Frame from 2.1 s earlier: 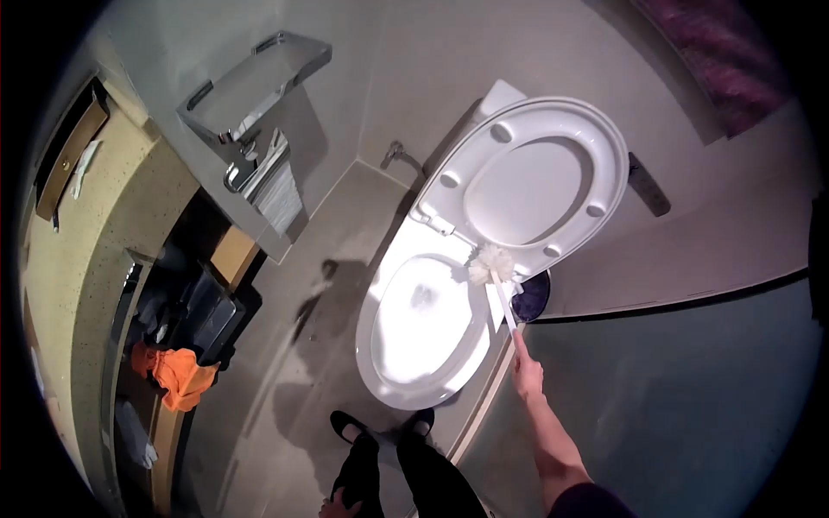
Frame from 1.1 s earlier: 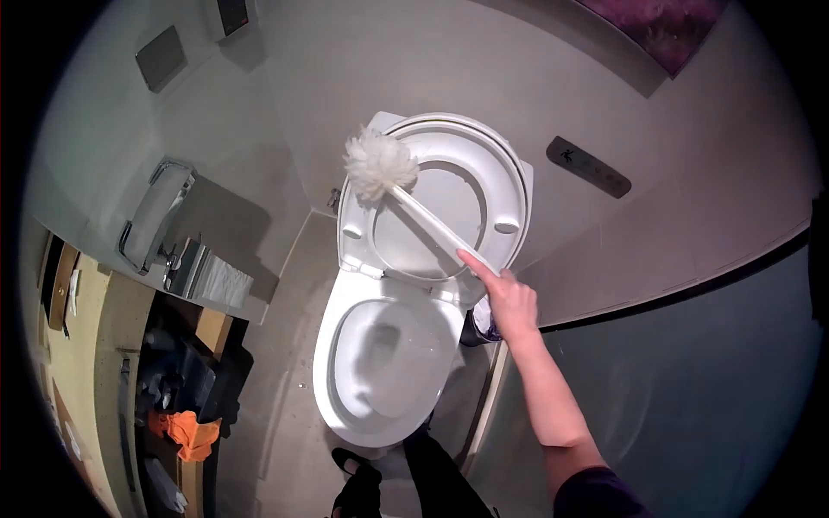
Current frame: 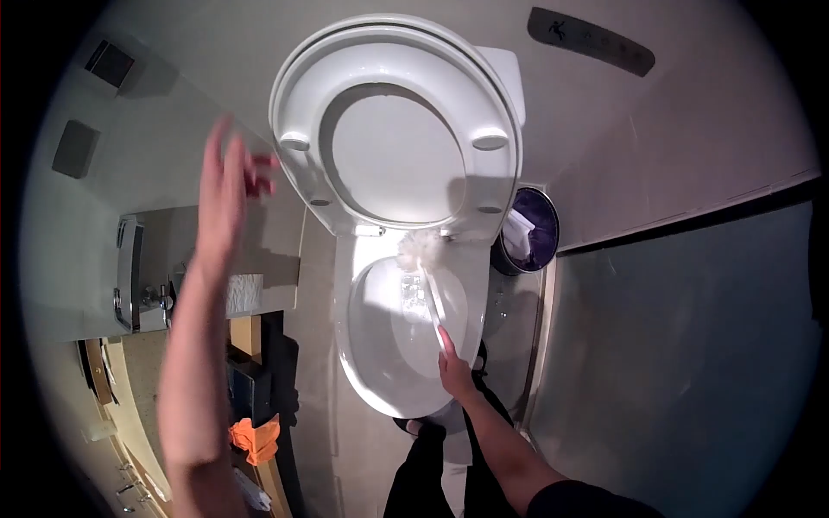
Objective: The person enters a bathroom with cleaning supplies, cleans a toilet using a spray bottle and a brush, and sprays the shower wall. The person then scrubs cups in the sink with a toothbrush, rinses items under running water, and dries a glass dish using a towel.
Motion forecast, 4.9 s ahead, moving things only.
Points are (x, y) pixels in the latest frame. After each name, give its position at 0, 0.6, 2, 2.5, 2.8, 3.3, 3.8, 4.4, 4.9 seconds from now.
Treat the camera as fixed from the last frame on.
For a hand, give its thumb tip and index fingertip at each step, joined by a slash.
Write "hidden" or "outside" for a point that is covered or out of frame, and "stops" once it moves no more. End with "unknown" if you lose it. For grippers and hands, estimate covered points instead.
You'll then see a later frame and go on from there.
white toilet brush: (429, 282) (524, 248) (389, 286) (421, 426) (451, 291) (414, 351) (377, 349) (425, 428) (466, 343)
white toilet lid: (394, 145) (391, 332) (423, 142) stops
left hand: (244, 145)/(240, 129) (302, 409)/(300, 396) (348, 387)/(332, 363) outside/(376, 511) outside/(388, 513) outside/(403, 513) stops
right hand: (444, 355)/(448, 329) (562, 315)/(556, 291) (404, 351)/(410, 320) (481, 461)/(464, 445) (499, 344)/(487, 318) (460, 396)/(450, 374) (413, 389)/(403, 362) (485, 461)/(469, 447) (503, 399)/(498, 372)

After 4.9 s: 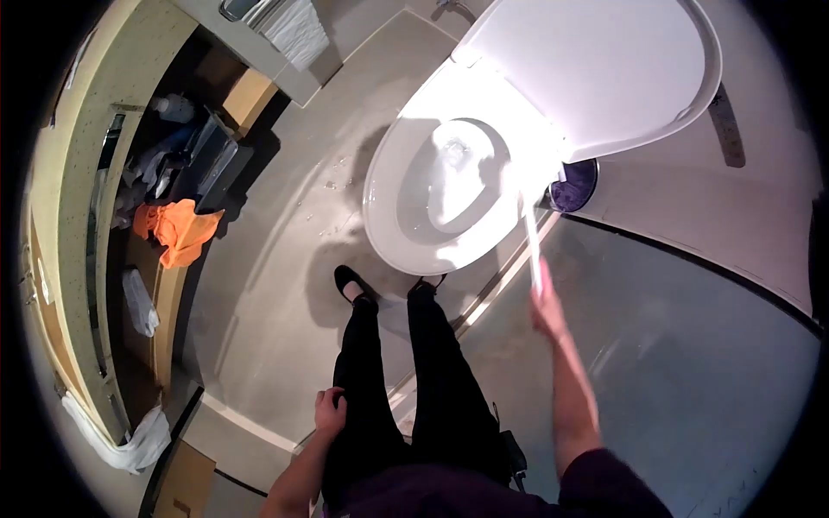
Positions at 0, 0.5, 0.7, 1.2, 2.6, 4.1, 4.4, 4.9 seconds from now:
white toilet brush: (530, 220) (541, 214) (427, 285) (417, 284) (468, 195) (545, 265) (548, 243) (456, 173)
white toilet seat: (453, 181) (453, 181) (453, 181) (453, 181) (453, 181) (456, 184) (568, 122) (594, 63)
left hand: (342, 398)/(339, 391) (339, 397)/(337, 389) (340, 395)/(337, 388) (339, 394)/(336, 387) (325, 388)/(323, 383) (377, 223)/(371, 237) (575, 20)/(573, 44) (354, 286)/(340, 276)
right hand: (534, 290)/(542, 262) (537, 284)/(548, 258) (465, 353)/(467, 324) (473, 338)/(464, 314) (472, 255)/(478, 229) (549, 339)/(547, 320) (555, 309)/(551, 285) (456, 209)/(460, 195)

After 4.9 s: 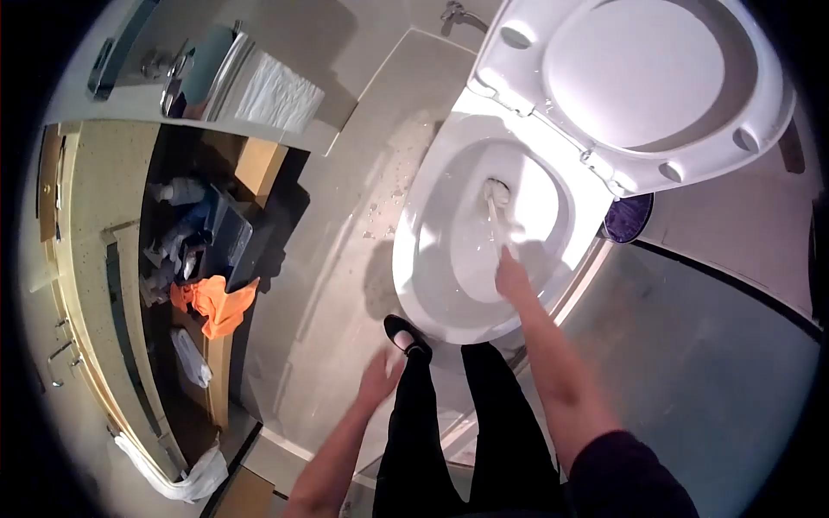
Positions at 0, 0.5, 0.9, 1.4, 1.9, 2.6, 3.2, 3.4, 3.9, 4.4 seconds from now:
white toilet brush: (496, 223) (492, 211) (483, 234) (475, 306) (541, 233) (479, 335) (219, 294) (218, 261) hidden hidden
black cleaning caddy with supplies: (215, 246) (215, 246) (215, 246) (215, 246) (215, 246) (215, 246) (215, 246) (215, 246) (229, 283) (248, 326)
orange cloth: (216, 303) (216, 303) (216, 303) (216, 303) (216, 303) (216, 303) (216, 303) (216, 303) (226, 335) (238, 370)
left hand: (395, 361)/(380, 349) (414, 456)/(381, 429) (411, 456)/(380, 428) (394, 463)/(377, 435) (372, 480)/(362, 458) (347, 494)/(342, 478) (273, 455)/(279, 448) (277, 456)/(280, 448) (326, 452)/(340, 446) (243, 452)/(250, 444)
right hand: (500, 266)/(503, 247) (496, 227)/(497, 218) (500, 292)/(495, 262) (492, 383)/(492, 366) (557, 349)/(552, 329) (503, 397)/(502, 392) (217, 352)/(206, 322) (210, 282)/(201, 255) (200, 252)/(193, 234) (209, 343)/(217, 325)

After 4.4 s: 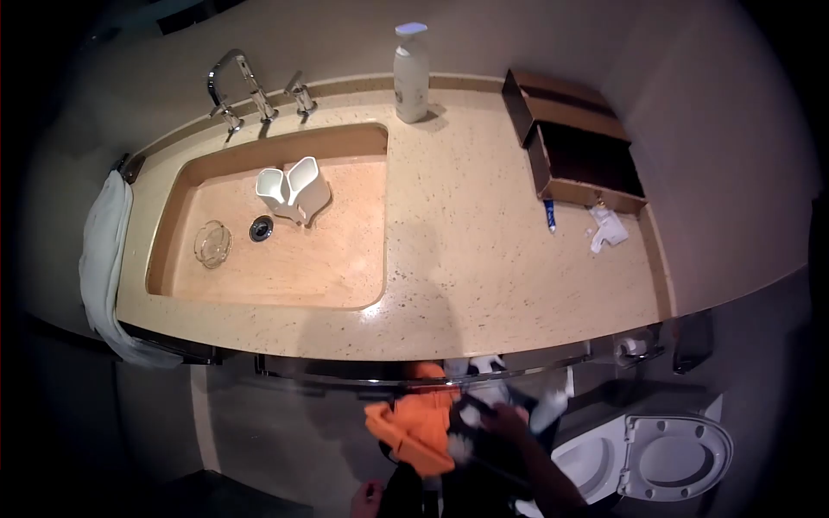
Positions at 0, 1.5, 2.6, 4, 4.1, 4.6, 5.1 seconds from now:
black cleaning caddy with supplies: (482, 425) (501, 332) stops
orange cloth: (414, 425) (379, 289) stops
brown box with drawer: (575, 140) (575, 140) (600, 129) (591, 142) (585, 142) stops
long white wrapper: hidden hidden (574, 251) (576, 238) (575, 245) (651, 332) (681, 448)
small torn white wrapper: (605, 228) (605, 228) (621, 268) (577, 270) (577, 270) (609, 238) (638, 205)
left hand: (380, 488)/(377, 481) (282, 214)/(277, 178) (602, 137)/(592, 139) (584, 174)/(573, 166) (576, 184)/(565, 175) (587, 279)/(581, 271) (580, 268)/(582, 264)
right hand: (480, 419)/(492, 415) (692, 352)/(702, 247) (618, 247)/(614, 236) (621, 228)/(623, 217) (624, 242)/(623, 232) (699, 345)/(696, 337) (696, 479)/(699, 469)

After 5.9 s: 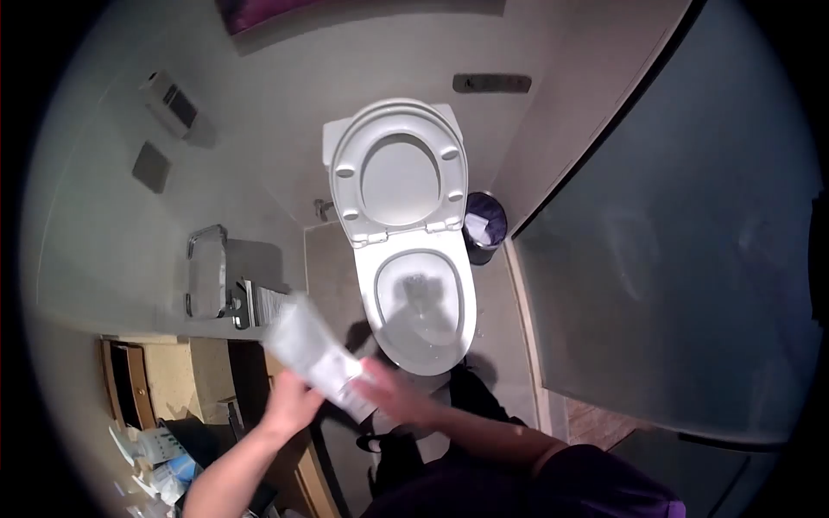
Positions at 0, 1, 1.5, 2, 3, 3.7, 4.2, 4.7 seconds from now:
black cleaning caddy with supplies: (194, 460) (194, 460) (194, 460) (194, 460) (198, 461) (197, 430) stops
orange cloth: outside outside outside outside outside (209, 512) stops
long white wrapper: (321, 356) (480, 210) hidden hidden hidden hidden hidden hidden
spray bottle with blue label: (175, 473) (175, 473) (175, 473) (175, 473) (175, 473) (141, 462) (145, 480) (138, 458)
left hand: (331, 384)/(334, 371) (412, 433)/(414, 435) (420, 469)/(421, 463) outside outside outside outside outside
right hand: (356, 384)/(357, 372) (508, 209)/(506, 213) (449, 373)/(447, 374) (230, 512)/(224, 505) (146, 517)/(139, 506) (137, 495)/(131, 487) (147, 517)/(142, 514) (139, 497)/(129, 481)

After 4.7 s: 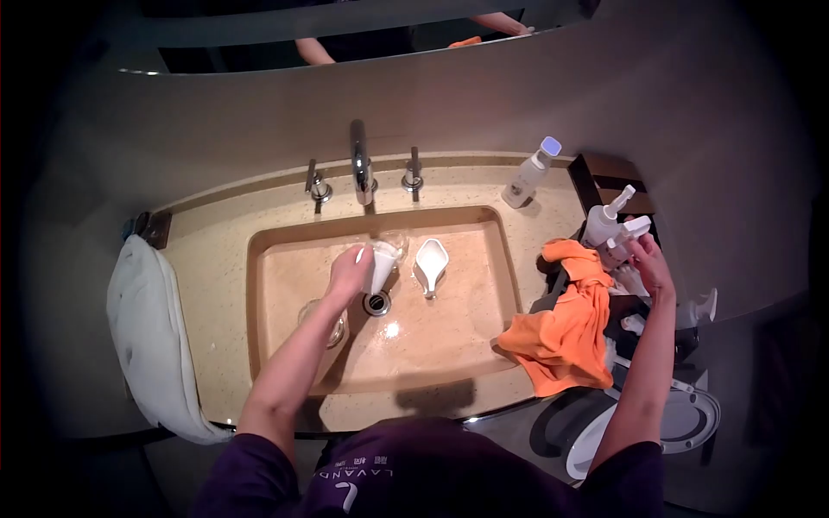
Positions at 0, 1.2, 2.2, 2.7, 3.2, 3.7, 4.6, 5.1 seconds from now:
white cup with handle: (381, 265) (399, 293) (419, 301) (446, 311) (449, 314) (454, 321) (427, 313) (356, 253)
spray bottle with blue label: (627, 246) (471, 393) (464, 407) (468, 398) (463, 400) (473, 389) (462, 396) (493, 377)
left hand: (369, 248)/(368, 255) (388, 343)/(386, 338) (413, 356)/(411, 350) (414, 346)/(429, 356) (418, 346)/(432, 356) (422, 346)/(434, 356) (421, 362)/(419, 355) (348, 280)/(359, 286)
right hand: (630, 241)/(630, 225) (444, 400)/(455, 369) (429, 417)/(444, 394) (439, 395)/(454, 370) (435, 400)/(441, 377) (450, 378)/(462, 362) (433, 393)/(443, 372) (470, 370)/(483, 351)

